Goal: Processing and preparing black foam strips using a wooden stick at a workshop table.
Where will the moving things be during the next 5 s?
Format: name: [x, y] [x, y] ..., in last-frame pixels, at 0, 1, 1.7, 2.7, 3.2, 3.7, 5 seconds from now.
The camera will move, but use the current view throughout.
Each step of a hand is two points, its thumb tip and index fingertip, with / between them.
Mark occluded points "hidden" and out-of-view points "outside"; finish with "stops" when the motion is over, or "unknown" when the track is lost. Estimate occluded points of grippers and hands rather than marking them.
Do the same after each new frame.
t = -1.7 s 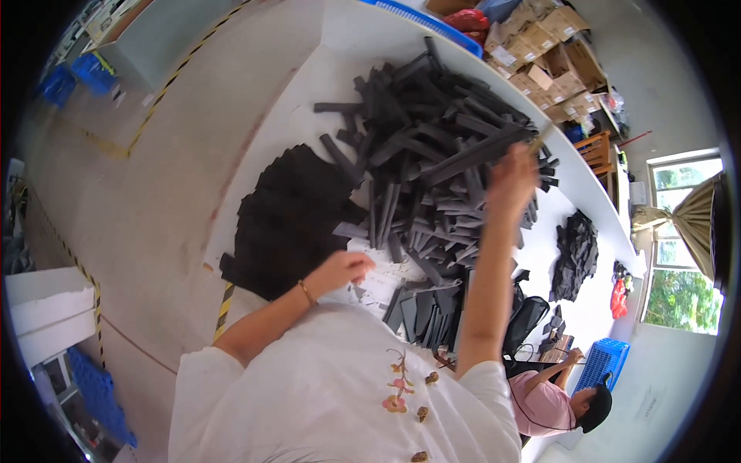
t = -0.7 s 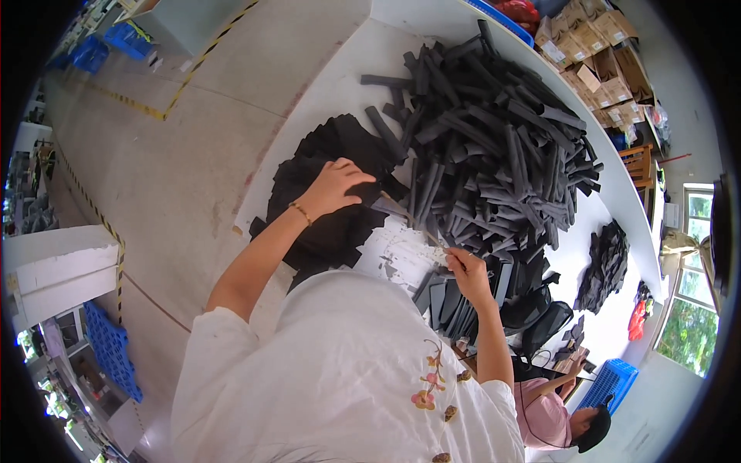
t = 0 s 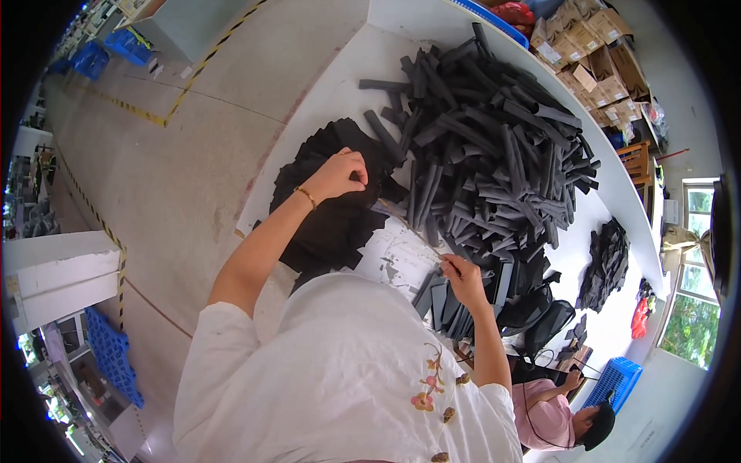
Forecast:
wooden stick: [415, 235] [358, 176] [374, 290] [541, 126] [443, 125] [514, 118] hidden
black foam strip: [338, 185] [365, 195] [339, 193] [468, 169] [406, 216] [446, 188] hidden
left hand: [360, 188]/[360, 183] [362, 188]/[374, 188] [306, 132]/[312, 139] [406, 258]/[399, 270] [417, 177]/[420, 175] [427, 210]/[422, 222] [408, 209]/[408, 201]
right hand: [445, 264]/[443, 257] [384, 226]/[382, 225] [416, 314]/[413, 316] [519, 146]/[507, 158] [426, 187]/[432, 192] [481, 146]/[476, 153] [412, 225]/[407, 212]

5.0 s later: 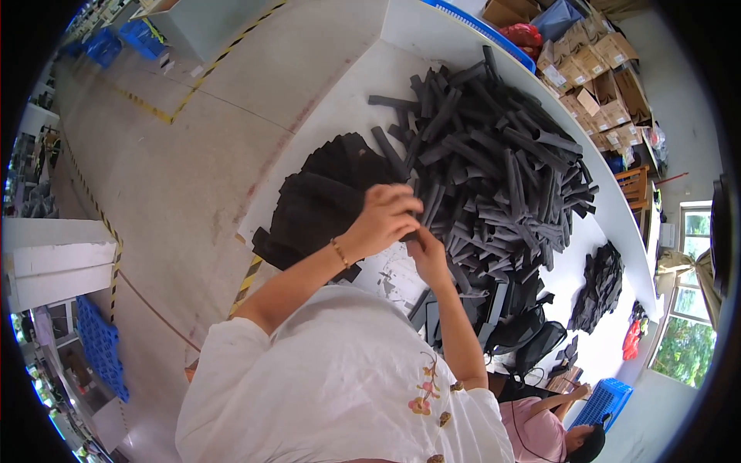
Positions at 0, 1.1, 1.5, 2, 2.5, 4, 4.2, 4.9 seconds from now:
wooden stick: hidden [402, 273] [414, 168] [572, 145] [517, 141] [491, 157] [457, 150] [486, 187]
black foam strip: [388, 214] [367, 214] [392, 216] [488, 176] [446, 233] [408, 211] [403, 233] hidden
left hand: [409, 227]/[409, 219] [353, 154]/[358, 163] [374, 175]/[377, 181] [407, 287]/[399, 294] [414, 277]/[401, 288] [412, 202]/[412, 215] [413, 211]/[412, 231] [358, 223]/[359, 213]
right hand: [412, 242]/[408, 229] [421, 318]/[421, 320] [410, 217]/[409, 216] [544, 164]/[528, 169] [487, 180]/[477, 189] [451, 204]/[448, 200] [436, 207]/[439, 208] [480, 238]/[485, 231]

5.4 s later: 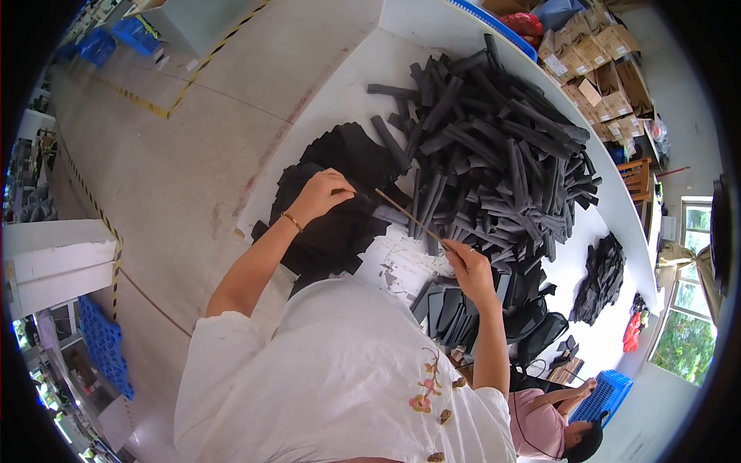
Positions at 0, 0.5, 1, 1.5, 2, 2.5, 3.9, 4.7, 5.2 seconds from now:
wooden stick: [413, 220] [402, 231] [351, 192] [377, 258] [391, 255] [411, 195] [502, 146] [496, 123] [492, 173]
black foam strip: [330, 191] [335, 191] [361, 211] [355, 218] [361, 221] [383, 224] [450, 233] [440, 230] [424, 222]
left hand: [350, 197]/[350, 191] [360, 206]/[361, 199] [361, 201]/[369, 199] [346, 170]/[355, 174] [329, 183]/[338, 192] [359, 216]/[359, 214] [436, 252]/[438, 261] [444, 210]/[443, 202] [428, 195]/[431, 197]
right hand: [452, 254]/[450, 241] [434, 255]/[430, 243] [372, 241]/[369, 243] [392, 283]/[387, 279] [414, 300]/[408, 298] [398, 235]/[405, 228] [479, 208]/[482, 216] [469, 194]/[468, 197] [439, 215]/[439, 216]

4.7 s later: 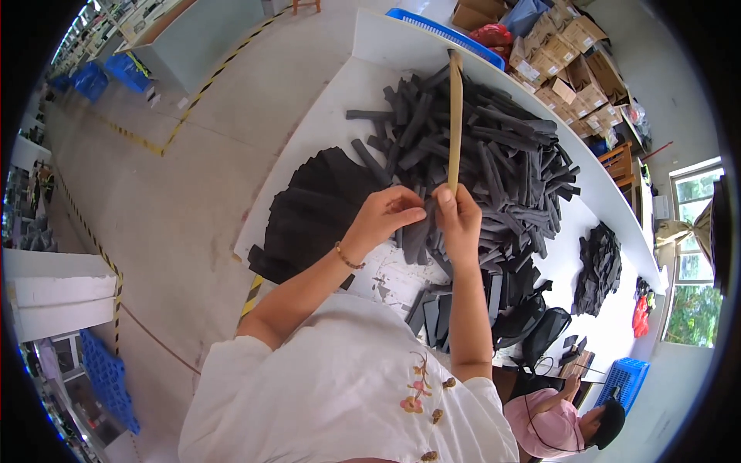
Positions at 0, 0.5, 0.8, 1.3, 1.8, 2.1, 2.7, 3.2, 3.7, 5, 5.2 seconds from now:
wooden stick: [455, 124] [461, 172] [431, 165] [523, 171] [507, 145] [604, 141] [395, 233] [385, 236] [342, 216] [358, 315] [408, 230]
black foam strip: [418, 229] [405, 226] [399, 217] [396, 213] [422, 211] [536, 121] hidden hidden hidden hidden hidden
black foam strip: hidden hidden hidden hidden hidden hidden [327, 207] [328, 209] [344, 222] [316, 226] [339, 226]
left hand: [419, 210]/[418, 204] [405, 199]/[408, 202] [392, 185]/[401, 199] [396, 200]/[395, 217] [400, 250]/[400, 251] [351, 230]/[348, 224] [346, 208]/[347, 204] [351, 211]/[352, 207] [342, 208]/[349, 209] [296, 165]/[306, 167] [310, 167]/[319, 170]
right hand: [440, 192]/[440, 196] [417, 217]/[418, 218] [407, 217]/[408, 213] [475, 191]/[474, 192] [456, 186]/[463, 183] [567, 149]/[582, 158] [429, 261]/[428, 255] [417, 259]/[416, 252] [373, 257]/[368, 242] [411, 322]/[409, 324] [405, 293]/[413, 274]

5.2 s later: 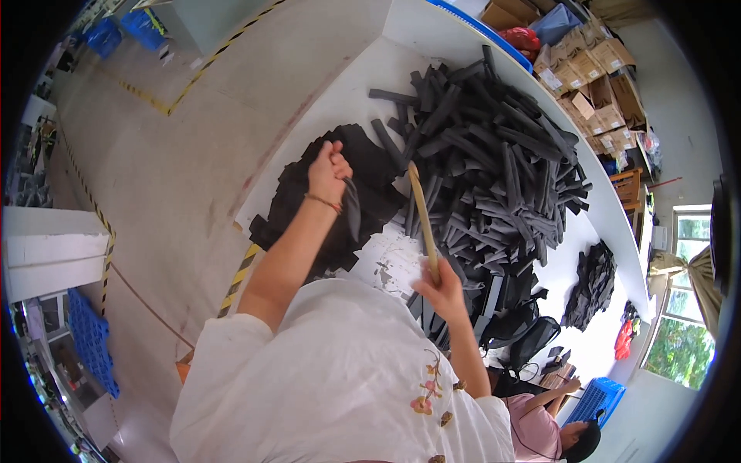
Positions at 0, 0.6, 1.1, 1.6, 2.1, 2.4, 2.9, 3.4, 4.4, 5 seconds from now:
wooden stick: [423, 220] [487, 147] [481, 136] [447, 152] [512, 129] [528, 141] [426, 232] [423, 226] [356, 179] [384, 261]
black foam strip: [351, 206] [425, 208] [431, 223] [408, 222] [453, 185] [539, 152] stops
black foam strip: hidden hidden hidden hidden hidden hidden [356, 183] [357, 183] [363, 193] [365, 217]
left hand: [327, 141]/[337, 146] [411, 224]/[409, 238] [403, 183]/[407, 179] [416, 185]/[418, 195] [366, 157]/[369, 162] [389, 209]/[394, 203] [387, 194]/[390, 192] [385, 189]/[388, 188] [355, 178]/[365, 180] [356, 171]/[361, 180]
right hand: [411, 284]/[421, 266] [448, 189]/[449, 196] [450, 191]/[460, 190] [429, 206]/[426, 208] [487, 167]/[482, 173] [519, 187]/[516, 186] [461, 264]/[460, 258] [459, 258]/[456, 252] [373, 230]/[373, 221] [399, 292]/[396, 291]

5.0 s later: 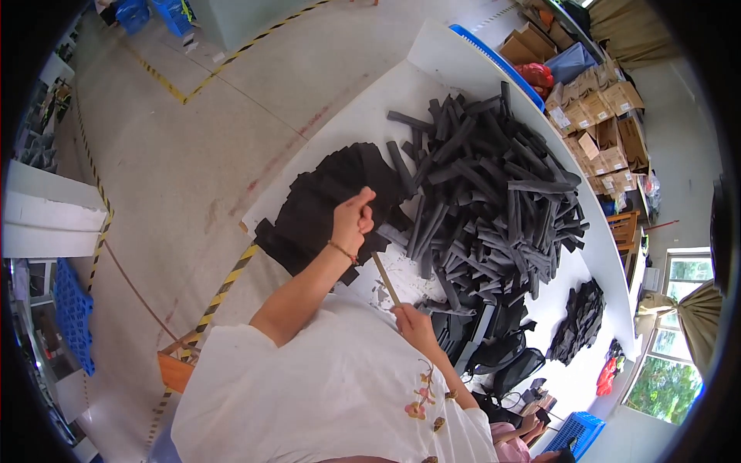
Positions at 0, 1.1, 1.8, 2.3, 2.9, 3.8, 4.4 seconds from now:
wooden stick: [386, 279] [380, 205] [434, 187] [440, 197] [428, 220] [414, 245] [384, 229]
black foam strip: [370, 235] [395, 234] [394, 253] [385, 249] [540, 211] [541, 188] [541, 188]
black foam strip: hidden hidden hidden hidden hidden [355, 198] [391, 234]
left hand: [369, 190]/[373, 199] [382, 190]/[382, 196] [409, 232]/[409, 237] [396, 210]/[398, 233] [384, 257]/[384, 267] [380, 206]/[384, 204] [389, 218]/[384, 202]
right hand: [396, 311]/[394, 309] [383, 261]/[386, 258] [410, 249]/[413, 246] [408, 248]/[416, 235] [573, 210]/[570, 221] [439, 280]/[439, 276] [407, 263]/[404, 250]

